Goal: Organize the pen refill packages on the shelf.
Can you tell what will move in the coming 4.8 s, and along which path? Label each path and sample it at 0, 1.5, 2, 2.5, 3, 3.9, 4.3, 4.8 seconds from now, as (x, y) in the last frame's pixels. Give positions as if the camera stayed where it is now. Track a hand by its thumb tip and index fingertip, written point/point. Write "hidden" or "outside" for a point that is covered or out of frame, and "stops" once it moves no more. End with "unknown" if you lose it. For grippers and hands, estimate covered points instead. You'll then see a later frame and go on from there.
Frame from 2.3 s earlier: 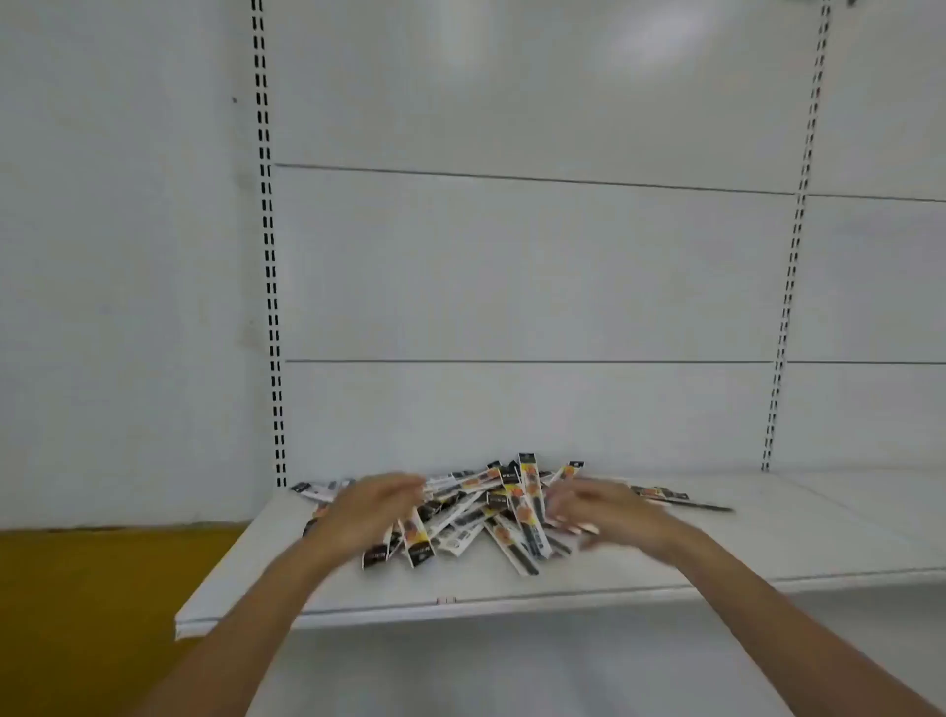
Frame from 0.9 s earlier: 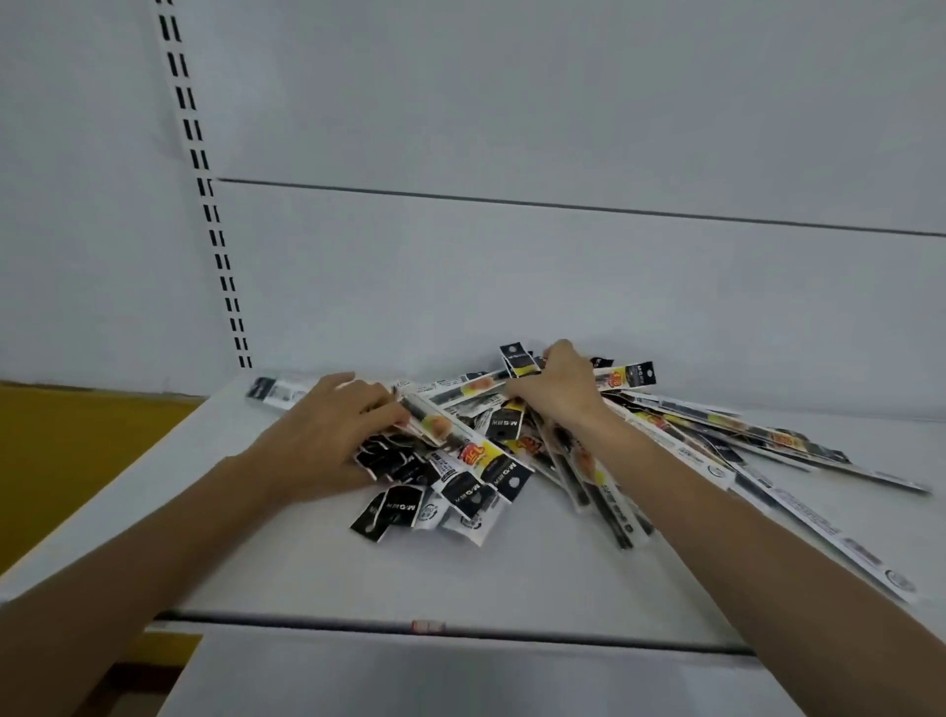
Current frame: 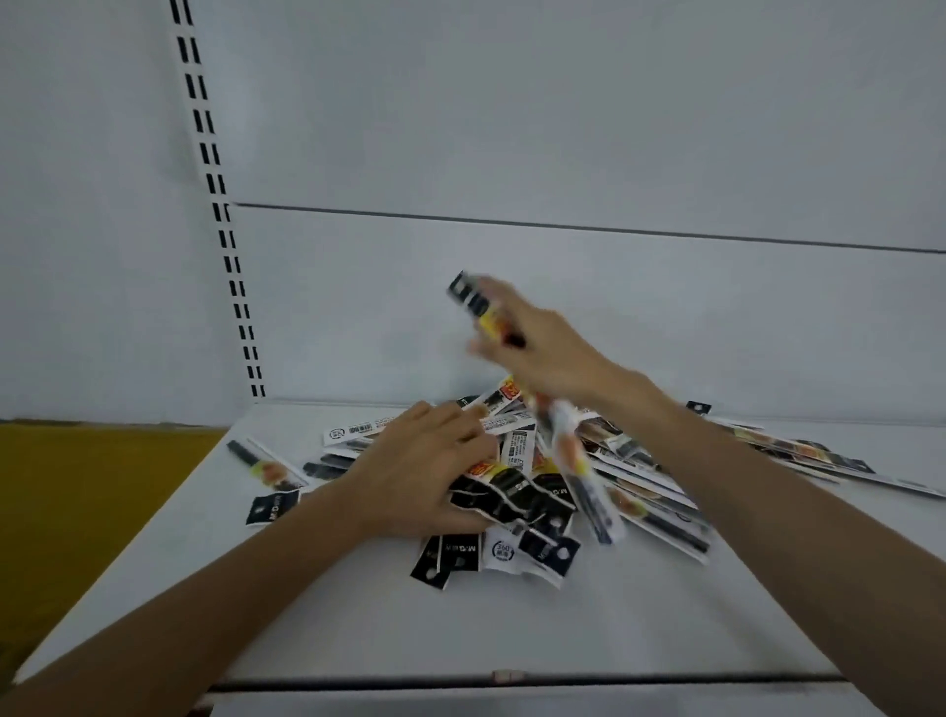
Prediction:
pile of pen refill packages: (503, 480) (504, 484) (509, 487) (464, 488) (417, 472) (459, 508) (456, 510) (481, 506)
left hand: (498, 521)/(489, 458) (502, 564)/(509, 487) (430, 567)/(453, 420) (411, 516)/(425, 405) (351, 558)/(357, 415) (444, 579)/(451, 487) (442, 584)/(459, 480) (450, 573)/(474, 425)
right hand: (466, 340)/(472, 280) (479, 426)/(525, 417) (520, 398)/(520, 360) (412, 538)/(428, 404) (469, 499)/(443, 405) (437, 447)/(478, 448) (518, 379)/(528, 373) (533, 443)/(538, 443)

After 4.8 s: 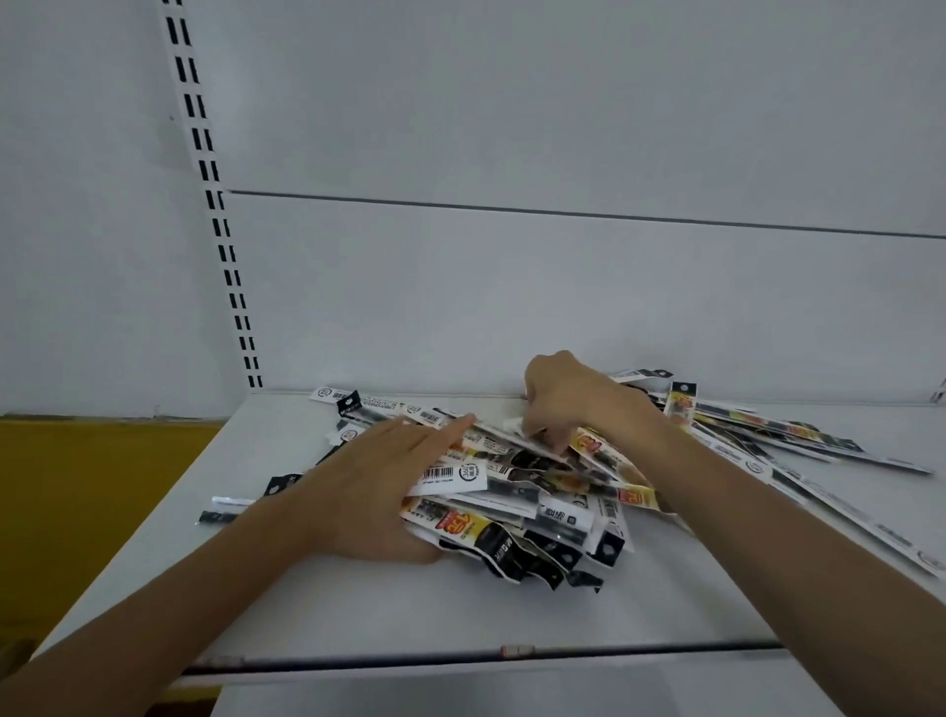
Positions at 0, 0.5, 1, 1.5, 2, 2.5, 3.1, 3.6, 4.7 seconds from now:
pile of pen refill packages: (488, 488) (482, 498) (474, 508) (482, 483) (525, 464) (524, 448) (547, 430) (540, 433) (456, 462)
left hand: (457, 554)/(478, 410) (464, 565)/(485, 458) (464, 564)/(483, 472) (475, 534)/(484, 416) (515, 506)/(525, 417) (510, 499)/(503, 410) (537, 386)/(521, 363) (560, 403)/(537, 397) (465, 506)/(436, 371)
right hand: (535, 427)/(540, 427) (493, 440)/(508, 444) (487, 438)/(496, 424) (452, 394)/(451, 377) (562, 433)/(628, 404) (630, 433)/(642, 408) (639, 456)/(670, 377) (634, 449)/(663, 389) (420, 451)/(409, 351)

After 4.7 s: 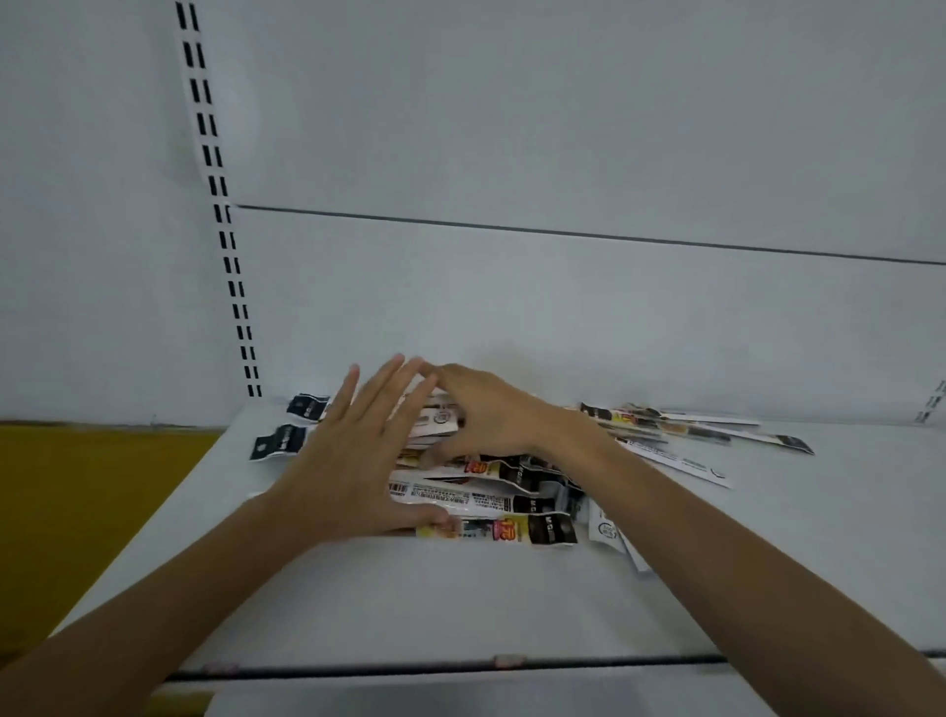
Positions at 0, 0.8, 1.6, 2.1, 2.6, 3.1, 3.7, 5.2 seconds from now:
pile of pen refill packages: (451, 473) (452, 456) (493, 453) (457, 453) (443, 476) (469, 491) (462, 480) (474, 491)
left hand: (459, 517)/(433, 384) (592, 520)/(559, 504) (541, 462)/(548, 397) (491, 425)/(457, 397) (527, 453)/(486, 413) (461, 399)/(451, 364) (413, 398)/(393, 389) (399, 386)/(395, 387)
right hand: (415, 462)/(406, 363) (684, 437)/(686, 436) (577, 487)/(628, 466) (664, 435)/(668, 420) (684, 356)/(692, 357) (501, 432)/(494, 381) (556, 419)/(570, 434) (510, 426)/(492, 405)

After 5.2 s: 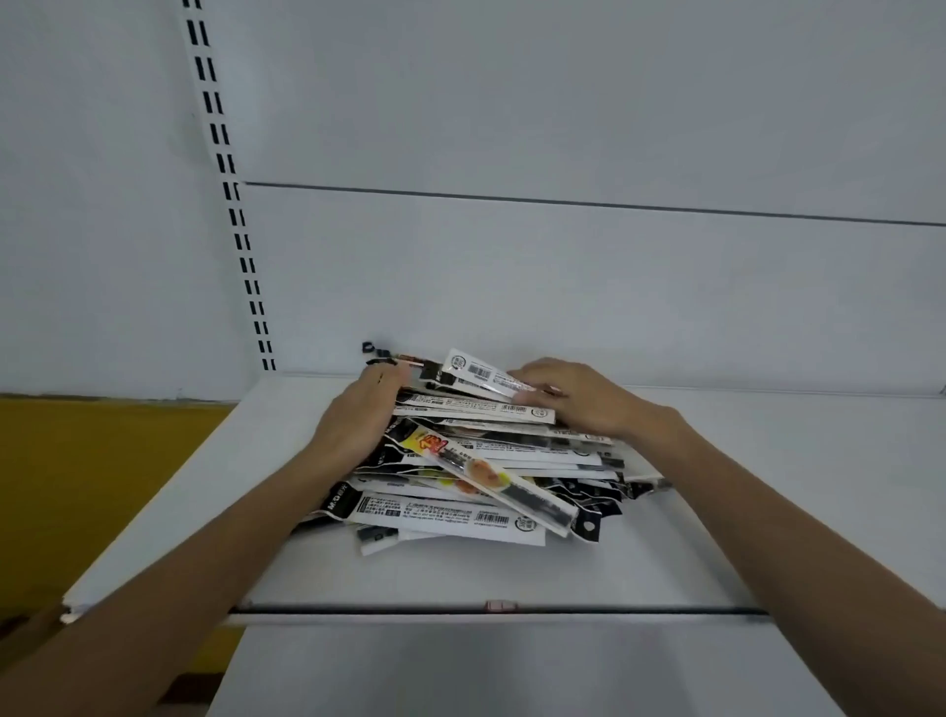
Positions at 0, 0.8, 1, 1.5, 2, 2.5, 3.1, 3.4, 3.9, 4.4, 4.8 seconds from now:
bunch of pen refill packages: hidden hidden hidden hidden hidden (373, 354) (348, 378) (341, 381) (332, 391) (329, 390) (348, 367)
bunch of pen refill packages: hidden hidden hidden hidden hidden hidden hidden hidden hidden (433, 321) (402, 296)
left hand: (400, 355)/(399, 358) (397, 347)/(400, 357) (417, 412)/(425, 356) (473, 510)/(494, 421) (393, 431)/(400, 447) (392, 366)/(415, 368) (345, 370)/(364, 354) (339, 375)/(356, 367) (335, 379)/(346, 375) (354, 375)/(356, 368) (374, 350)/(384, 347)
right hand: (510, 394)/(493, 376) (601, 387)/(582, 402) (588, 371)/(590, 367) (494, 366)/(501, 360) (477, 423)/(482, 420) (396, 398)/(394, 420) (464, 407)/(466, 395) (481, 362)/(471, 360) (435, 361)/(475, 365) (463, 347)/(468, 371) (381, 328)/(376, 364)

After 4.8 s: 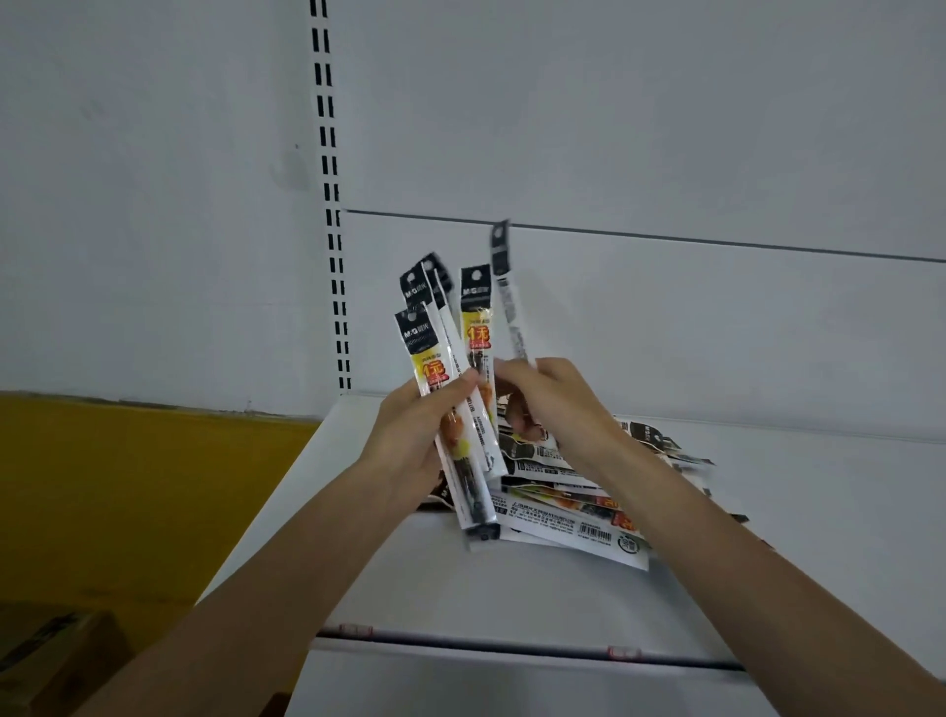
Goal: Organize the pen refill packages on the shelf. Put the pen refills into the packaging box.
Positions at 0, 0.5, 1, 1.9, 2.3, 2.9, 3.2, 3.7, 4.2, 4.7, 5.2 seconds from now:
bunch of pen refill packages: (452, 392) (473, 375) (619, 386) outside outside outside outside outside outside outside outside
bunch of pen refill packages: (513, 325) (563, 328) (689, 336) outside outside hidden hidden outside outside outside outside
left hand: (481, 377)/(485, 374) (500, 361)/(499, 365) (650, 369)/(648, 379) outside outside outside outside outside outside outside outside
right hand: (488, 356)/(485, 391) (546, 345)/(537, 375) (656, 335)/(636, 351) outside outside unknown

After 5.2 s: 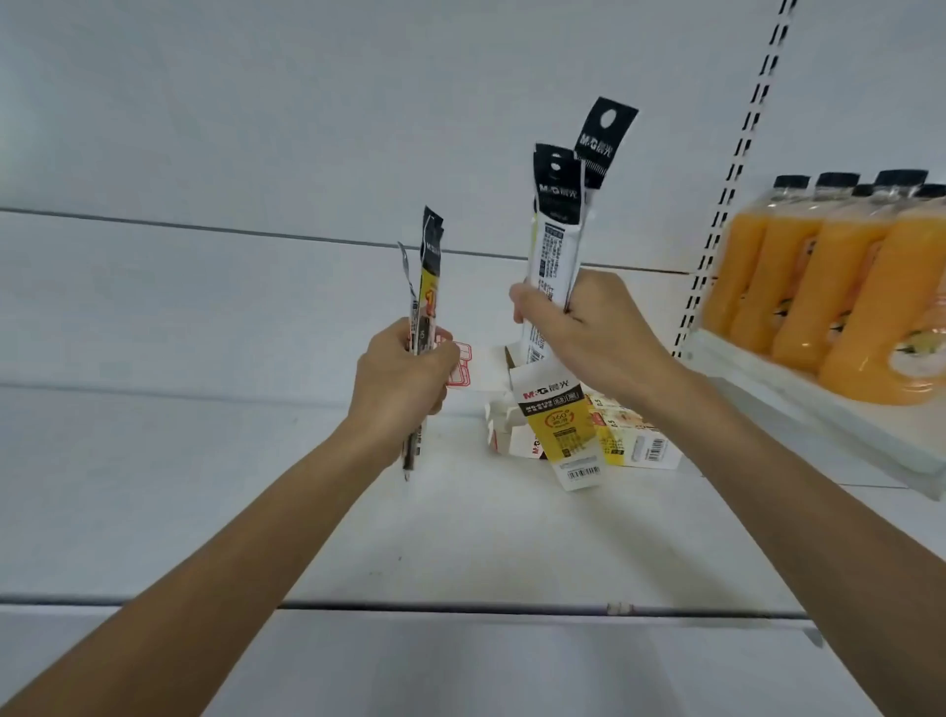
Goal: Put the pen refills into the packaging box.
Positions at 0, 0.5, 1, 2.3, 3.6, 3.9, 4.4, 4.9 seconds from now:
bunch of pen refill packages: (421, 337) (404, 346) (415, 329) (567, 220) hidden hidden hidden hidden
bunch of pen refill packages: (559, 244) (549, 269) hidden hidden hidden hidden hidden hidden
yellow and white M&G refill box: (559, 421) (551, 428) (532, 406) (550, 422) (478, 413) (376, 424) outside hidden
yellow and white M&G refill box: (628, 441) (628, 441) (628, 441) (628, 441) (574, 423) (555, 444) (233, 453) outside
left hand: (447, 351)/(451, 345) (430, 351)/(447, 332) (444, 334)/(460, 342) (445, 353)/(468, 335) (482, 394)/(446, 375) (355, 360)/(362, 367) outside unknown
right hand: (510, 284)/(532, 328) (503, 338)/(511, 319) (502, 223)/(514, 245) (543, 235)/(585, 257) (586, 433)/(580, 377) (564, 457)/(568, 420) (202, 463)/(234, 407) outside

